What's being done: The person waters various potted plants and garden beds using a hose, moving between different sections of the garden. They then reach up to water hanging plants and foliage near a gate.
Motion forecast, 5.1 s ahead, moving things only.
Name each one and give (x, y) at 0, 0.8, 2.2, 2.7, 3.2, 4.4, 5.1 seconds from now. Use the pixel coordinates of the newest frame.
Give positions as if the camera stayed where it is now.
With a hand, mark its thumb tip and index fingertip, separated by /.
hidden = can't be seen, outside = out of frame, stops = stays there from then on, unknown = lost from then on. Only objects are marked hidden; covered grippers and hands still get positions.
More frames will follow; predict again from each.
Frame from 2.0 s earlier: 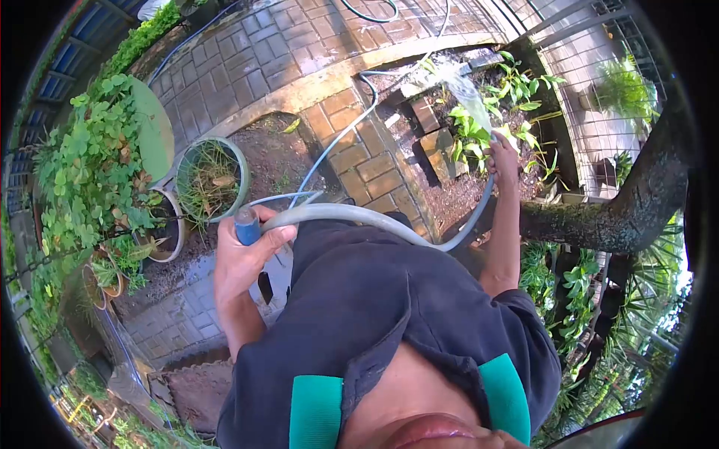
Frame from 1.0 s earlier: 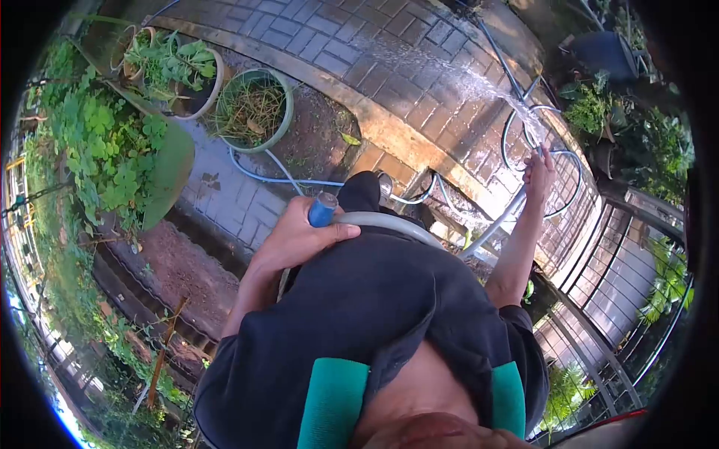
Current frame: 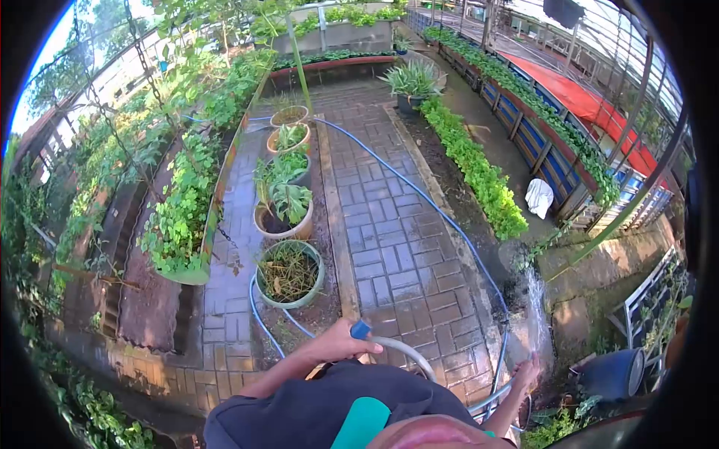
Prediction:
grey and blue garden hose: (425, 366) (462, 404) outside outside hidden hidden hidden
blue-handled garden tool: (359, 331) outside hidden outside outside hidden hidden
left hand: (383, 348)/(366, 348) outside outside outside outside unknown
right hand: (527, 359)/(536, 351) (499, 296)/(493, 285) (538, 379)/(532, 373) (563, 441)/(563, 436) unknown

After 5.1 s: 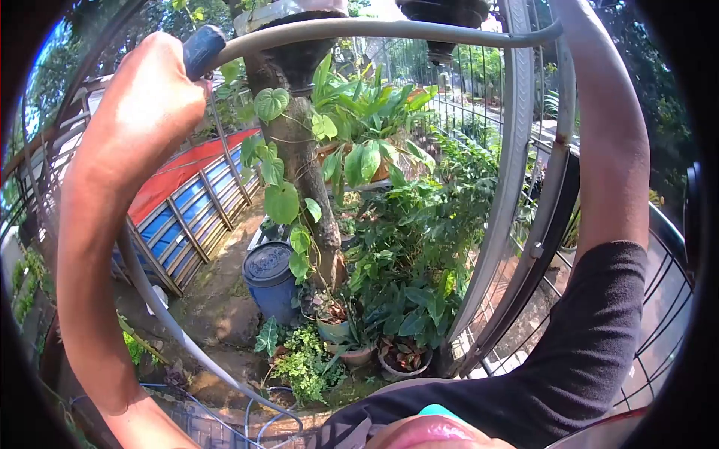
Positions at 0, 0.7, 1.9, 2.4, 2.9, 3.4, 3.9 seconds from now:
grey and blue garden hose: (388, 29) (356, 29) (367, 35) (372, 41) (378, 47) (383, 54) (378, 66)
blue-handled garden tool: (200, 54) (199, 47) (182, 53) (184, 61) (187, 70) (191, 80) (214, 88)
left hand: (195, 86)/(181, 89) (181, 78)/(183, 75) (179, 82)/(155, 78) unknown
right hand: (516, 16)/(513, 13) (476, 28)/(475, 26) (467, 4)/(470, 2) unknown

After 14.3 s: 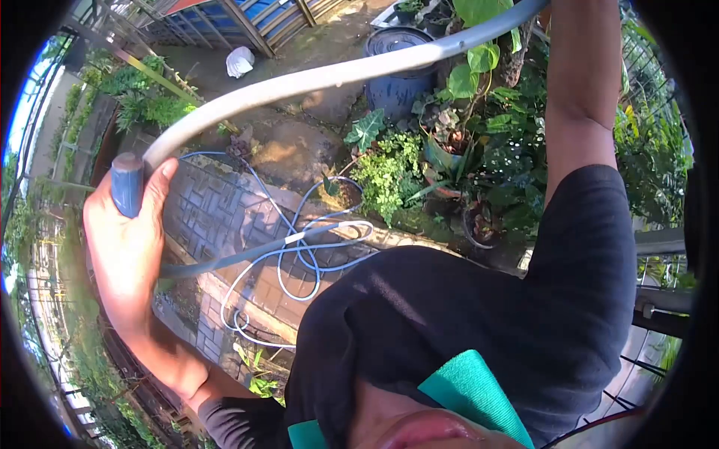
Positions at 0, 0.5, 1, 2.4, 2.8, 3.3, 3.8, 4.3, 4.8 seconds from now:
grey and blue garden hose: hidden (400, 277) (407, 302) (480, 330) (483, 334) (482, 348) (485, 340) (500, 334) (501, 333)
blue-handled garden tool: hidden (281, 326) (286, 346) (416, 378) (422, 383) (428, 392) (430, 387) (436, 378) (442, 375)

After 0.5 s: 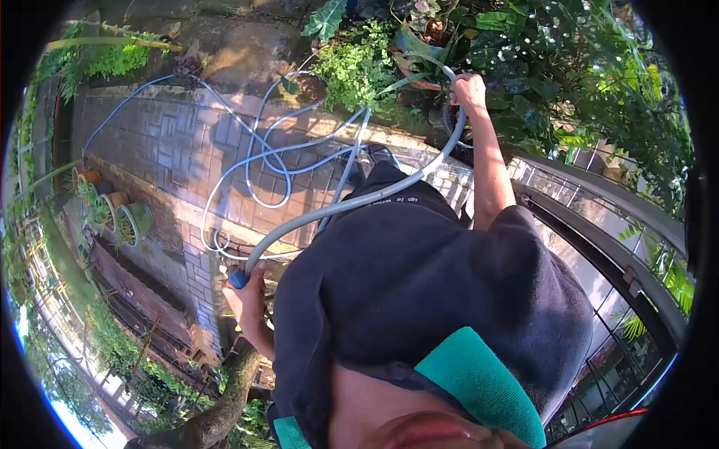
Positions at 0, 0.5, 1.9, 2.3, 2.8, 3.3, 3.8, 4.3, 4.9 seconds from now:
grey and blue garden hose: (365, 200) (375, 233) (460, 257) (463, 261) (462, 278) (466, 269) (482, 265) stops
blue-handled garden tool: (237, 278) (244, 305) (389, 316) (397, 321) (403, 329) (405, 323) (411, 315) (418, 313) (420, 304)
left hand: (262, 263)/(259, 267) (271, 292)/(268, 287) (411, 301)/(403, 300) (418, 306)/(408, 306) (424, 316)/(414, 311) (427, 311)/(418, 306) (432, 304)/(424, 299) (439, 300)/(429, 296) (443, 294)/(430, 290)
right hand: (455, 84)/(450, 80) (426, 85)/(420, 78) (457, 140)/(450, 136) (457, 155)/(450, 146) (447, 139)/(441, 131) (457, 140)/(452, 132) (503, 122)/(499, 116) (486, 141)/(481, 135) (504, 142)/(502, 137)

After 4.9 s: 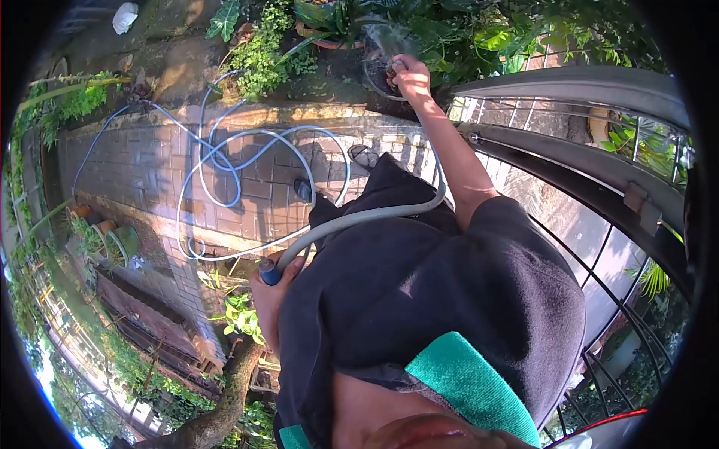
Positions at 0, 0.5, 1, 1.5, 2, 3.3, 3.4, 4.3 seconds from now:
grey and blue garden hose: (382, 212) (390, 209) (392, 205) (412, 193) (410, 186) (410, 199) (409, 199) (427, 178)
blue-handled garden tool: (270, 272) (267, 265) (261, 264) (263, 271) (264, 266) (265, 257) (266, 257) (263, 217)
left hand: (298, 258)/(289, 255) (296, 251)/(291, 246) (292, 246)/(287, 241) (299, 256)/(290, 245) (297, 251)/(287, 243) (302, 244)/(286, 228) (303, 246)/(284, 226) (305, 204)/(295, 187)
right hand: (394, 64)/(393, 60) (455, 46)/(455, 43) (433, 68)/(432, 66) outside outside (492, 17)/(488, 13) (494, 17)/(489, 12) (507, 17)/(503, 11)

